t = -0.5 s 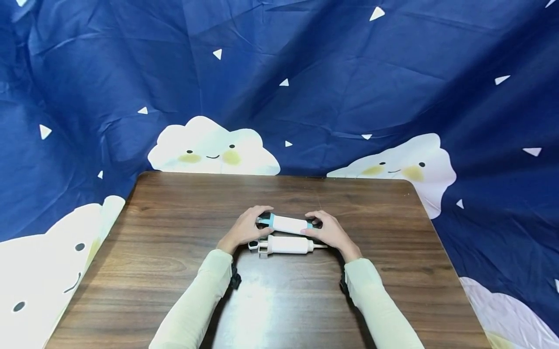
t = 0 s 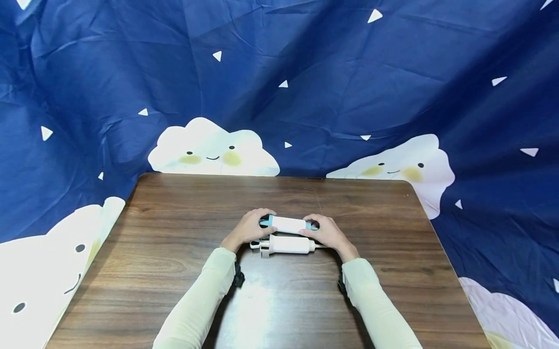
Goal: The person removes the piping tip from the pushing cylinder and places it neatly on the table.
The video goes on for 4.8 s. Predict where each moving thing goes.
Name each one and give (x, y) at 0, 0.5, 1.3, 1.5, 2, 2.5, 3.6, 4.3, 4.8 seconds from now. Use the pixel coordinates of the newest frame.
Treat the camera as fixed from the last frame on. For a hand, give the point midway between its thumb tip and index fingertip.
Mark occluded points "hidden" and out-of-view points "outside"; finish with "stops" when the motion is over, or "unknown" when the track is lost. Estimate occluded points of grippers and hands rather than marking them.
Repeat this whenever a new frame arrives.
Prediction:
white piping cylinder with teal plunger: (286, 225) (284, 222) (279, 215) (277, 216) stops
teal screw ring: (308, 226) (308, 223) (305, 214) stops
teal piping tip: (314, 228) (315, 225) (316, 216) stops
left hand: (283, 220) (282, 219) (274, 213) (270, 215) (268, 214) stops
right hand: (307, 225) (307, 223) (309, 215) stops

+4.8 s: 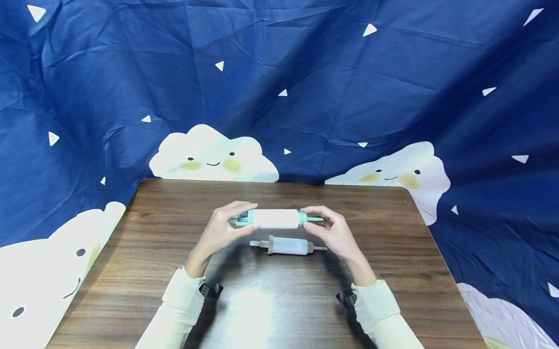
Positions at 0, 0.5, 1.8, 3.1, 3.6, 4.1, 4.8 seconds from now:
white piping cylinder with teal plunger: (273, 219) (272, 218) (260, 217) (227, 220) (222, 223) stops
teal screw ring: (302, 219) (303, 218) (308, 218) (313, 227) (314, 228) (313, 228) (310, 222)
teal piping tip: (315, 219) (315, 220) (320, 220) (325, 231) (325, 231) (325, 231) (323, 225)
left hand: (264, 217) (264, 217) (249, 215) (220, 218) (217, 220) (218, 219) (223, 214)
right hand: (310, 217) (310, 217) (315, 219) (321, 228) (321, 228) (321, 228) (320, 221)

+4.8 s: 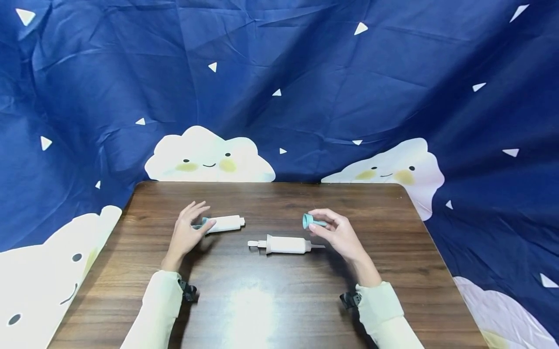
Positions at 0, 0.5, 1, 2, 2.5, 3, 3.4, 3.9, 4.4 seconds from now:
teal screw ring: (307, 221) (301, 216) (294, 218) (283, 229) stops
teal piping tip: (319, 223) (313, 220) (305, 220) (294, 228) (294, 228) (289, 224) stops
left hand: (220, 215) (242, 218) (268, 225) (287, 230) stops
right hand: (316, 220) (310, 216) (302, 217) (290, 226) (290, 227) (301, 225) stops

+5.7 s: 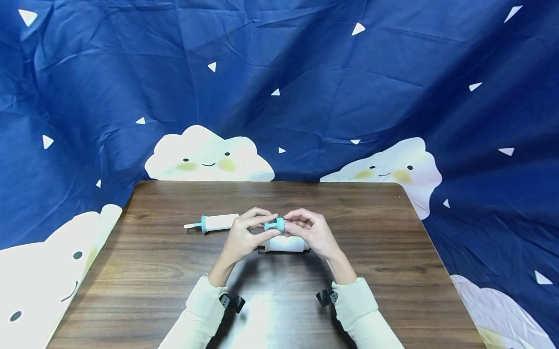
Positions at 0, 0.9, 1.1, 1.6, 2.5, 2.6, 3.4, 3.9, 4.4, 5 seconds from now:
teal screw ring: (280, 224) (279, 223) (279, 223) (285, 224) (314, 229) (318, 229) (348, 237) (356, 242) stops
teal piping tip: (271, 226) (270, 225) (267, 224) (255, 219) (213, 226) (213, 227) (195, 244) stops
left hand: (282, 224) (281, 225) (279, 224) (266, 215) (222, 223) (219, 223) (196, 240) stops
right hand: (292, 223) (286, 223) (287, 222) (294, 222) (324, 227) (328, 227) (355, 234) (362, 237) stops

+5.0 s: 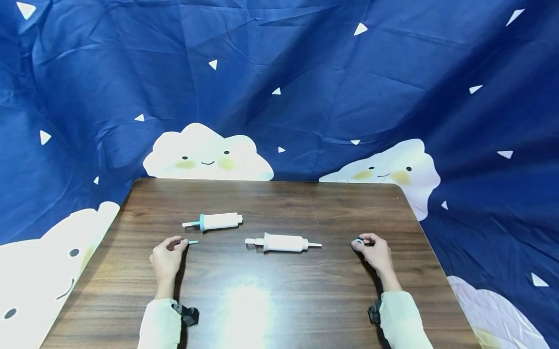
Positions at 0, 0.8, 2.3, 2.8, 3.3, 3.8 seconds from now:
white piping cylinder with pink plunger: (281, 243) (281, 243) (280, 244) (277, 235) (278, 223) (275, 218)
pale pink piping tip with screw ring: (308, 244) (308, 244) (304, 244) (306, 235) (311, 222) (309, 218)
left hand: (190, 238) (205, 230) (273, 240) (269, 233) (267, 220) (265, 215)
right hand: (362, 240) (351, 229) (306, 242) (308, 233) (311, 219) (309, 217)

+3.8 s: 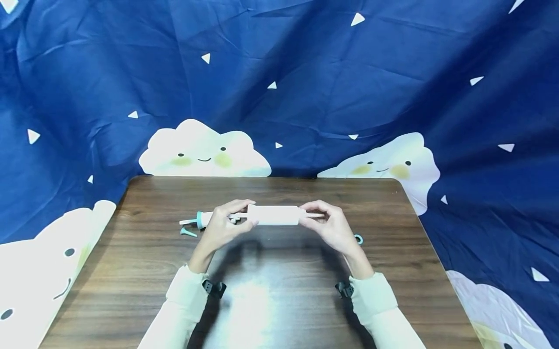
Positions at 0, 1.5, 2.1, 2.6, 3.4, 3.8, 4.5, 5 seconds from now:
right hand: (306, 214) (307, 210) (310, 208) (311, 207) (311, 210) (312, 210) (316, 208) (322, 209)

